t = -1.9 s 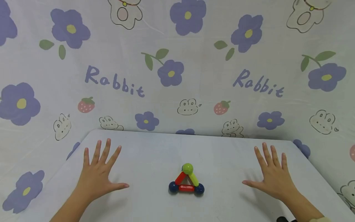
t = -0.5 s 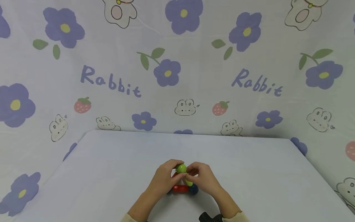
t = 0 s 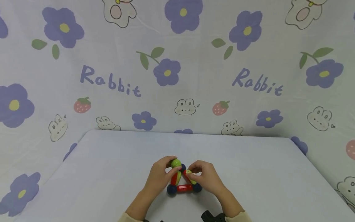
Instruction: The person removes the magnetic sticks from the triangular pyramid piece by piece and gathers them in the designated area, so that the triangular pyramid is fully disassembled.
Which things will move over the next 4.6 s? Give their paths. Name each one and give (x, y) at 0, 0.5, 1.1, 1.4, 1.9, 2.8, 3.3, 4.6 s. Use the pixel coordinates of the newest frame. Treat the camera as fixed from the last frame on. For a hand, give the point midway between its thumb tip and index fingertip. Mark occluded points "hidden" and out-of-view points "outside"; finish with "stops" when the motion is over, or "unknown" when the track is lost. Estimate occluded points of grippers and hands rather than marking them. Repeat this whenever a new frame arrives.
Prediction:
green magnetic ball: (176, 164) (169, 163) (163, 164) (162, 165) (163, 172) stops
red magnetic stick: (174, 179) (171, 176) (170, 175) (170, 176) (172, 180) (172, 181) (172, 181) (167, 188)
red magnetic stick: (185, 188) (186, 188) (188, 183) (189, 182) (193, 184) stops
red magnetic stick: (186, 175) (189, 176) (189, 171) (189, 172) (193, 172) stops
lime magnetic stick: (191, 177) (199, 175) (209, 173) (211, 175) (215, 179) stops
dark blue magnetic ball: (172, 190) (173, 189) (176, 187) (178, 187) (182, 188) stops
dark blue magnetic ball: (197, 187) (198, 186) (199, 178) (200, 177) (204, 178) stops
left hand: (183, 159) (176, 156) (170, 158) (169, 160) (169, 166) stops
right hand: (189, 167) (198, 165) (211, 165) (214, 168) (217, 172) (215, 169) (186, 163) (169, 182)

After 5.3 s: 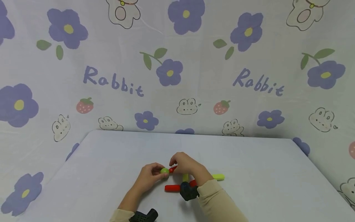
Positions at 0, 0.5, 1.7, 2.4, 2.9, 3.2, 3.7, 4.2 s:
green magnetic ball: (165, 172) (165, 172) (160, 163) (155, 147) stops
left hand: (171, 166) (171, 166) (166, 158) (162, 143) (161, 142) (162, 143) (161, 144) (168, 160)
right hand: (175, 164) (175, 161) (176, 163) (176, 163) (180, 162) (187, 174) (188, 181) (189, 181)

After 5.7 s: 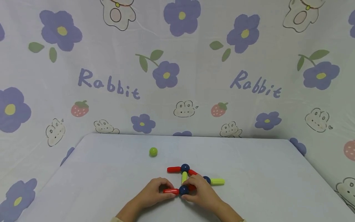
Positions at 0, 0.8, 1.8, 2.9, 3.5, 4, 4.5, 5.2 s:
red magnetic stick: (171, 192) (172, 190) (156, 180) (132, 159) (130, 158) stops
red magnetic stick: (174, 170) (176, 168) (181, 166) (181, 167) (181, 167) (181, 167) (181, 167) (177, 176)
red magnetic stick: (192, 187) (193, 186) (198, 184) (197, 185) (197, 185) (197, 185) (197, 185) (199, 193)
red magnetic stick: (193, 173) (194, 172) (199, 170) (199, 171) (199, 171) (199, 171) (199, 171) (199, 178)
lime magnetic stick: (185, 177) (186, 176) (191, 174) (191, 175) (191, 175) (191, 175) (191, 175) (190, 184)
dark blue magnetic ball: (184, 191) (185, 189) (190, 186) (190, 187) (190, 187) (189, 188) (190, 189) (191, 197)
left hand: (179, 184) (176, 183) (162, 174) (139, 155) (136, 154) (136, 153) (135, 153) (165, 173)
right hand: (184, 184) (185, 182) (190, 180) (190, 180) (190, 181) (190, 180) (190, 182) (191, 190)

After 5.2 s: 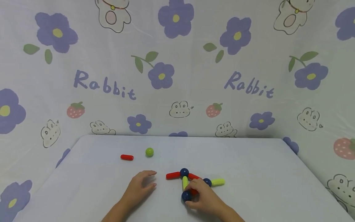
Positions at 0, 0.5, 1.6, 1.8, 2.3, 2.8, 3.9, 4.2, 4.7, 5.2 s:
red magnetic stick: (173, 176) (167, 186) (174, 194) (175, 194) (174, 193) (174, 191) (161, 186) (157, 186) (136, 176) (121, 167)
red magnetic stick: (194, 192) (193, 198) (204, 181) (204, 180) (203, 178) (204, 179) (208, 176) stops
red magnetic stick: (195, 177) (190, 183) (193, 181) (192, 183) hidden hidden hidden hidden hidden hidden
lime magnetic stick: (218, 182) (213, 182) (195, 164) (195, 164) (196, 164) (196, 164) (198, 162) stops
lime magnetic stick: (185, 183) (182, 192) (200, 193) (199, 193) (194, 192) (194, 192) (197, 190) stops
dark blue magnetic ball: (187, 196) (187, 206) (211, 192) (211, 192) (213, 192) (215, 192) (219, 189) stops
dark blue magnetic ball: (185, 173) (179, 181) (187, 192) (187, 192) (186, 192) (187, 191) (190, 189) stops
dark blue magnetic ball: (207, 183) (203, 185) (199, 173) (198, 173) (198, 172) (198, 172) (202, 170) stops
left hand: (161, 172) (171, 181) (178, 187) (178, 187) (176, 187) (177, 184) (165, 180) (161, 178) (142, 171) (128, 163)
right hand: (187, 189) (185, 197) (202, 187) (193, 185) (186, 185) (186, 185) (189, 183) stops

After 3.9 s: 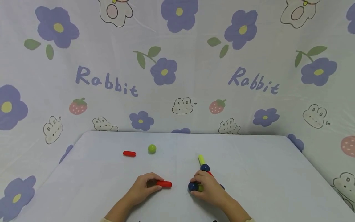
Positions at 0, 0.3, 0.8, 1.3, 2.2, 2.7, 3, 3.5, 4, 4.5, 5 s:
red magnetic stick: (164, 184) (160, 183) (139, 173) (123, 164) (127, 160) stops
red magnetic stick: (211, 174) (211, 174) (211, 174) (211, 174) (211, 174) (211, 178) (207, 182) (200, 190) (195, 190) (195, 189) (193, 193)
lime magnetic stick: (201, 160) (202, 159) (202, 159) (202, 159) (202, 159) (202, 159) (207, 161) (216, 173) (221, 183) (223, 184) (222, 188)
lime magnetic stick: (201, 188) (202, 188) (202, 188) (202, 188) (202, 188) (202, 188) (197, 187) (190, 185) (187, 180) (187, 178) (186, 175)
dark blue magnetic ball: (222, 187) (222, 189) (222, 189) (222, 189) (222, 189) (222, 189) (210, 194) (196, 197) (187, 194) (185, 192) (180, 187)
dark blue magnetic ball: (193, 187) (193, 187) (193, 187) (193, 186) (193, 186) (193, 187) (186, 180) (184, 175) (186, 170) (188, 168) (189, 166)
dark blue magnetic ball: (205, 168) (205, 168) (205, 168) (205, 168) (205, 168) (205, 168) (206, 170) (208, 175) hidden hidden hidden
left hand: (168, 177) (164, 175) (145, 168) (130, 160) (132, 157) (132, 155) (146, 159) (185, 183) (194, 188) (190, 184) (187, 180)
right hand: (192, 180) (192, 180) (193, 180) (192, 180) (194, 179) (211, 175) (208, 177) (200, 185) (195, 185) (195, 183) (194, 187)

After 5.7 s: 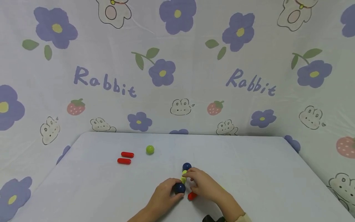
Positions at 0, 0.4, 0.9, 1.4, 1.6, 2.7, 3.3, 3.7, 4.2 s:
dark blue magnetic ball: (180, 189) (181, 189) (179, 188) (182, 190) (182, 190) (167, 151) stops
dark blue magnetic ball: (187, 166) (189, 167) (189, 167) (194, 167) (194, 167) (195, 167) (195, 167) (193, 168) (192, 170)
left hand: (186, 181) (185, 181) (185, 181) (187, 184) (187, 184) (173, 146) (171, 144) (175, 149) (189, 171)
right hand: (189, 176) (184, 176) (184, 175) (186, 172) (186, 172) (187, 174) (186, 173) (194, 164) (194, 167)

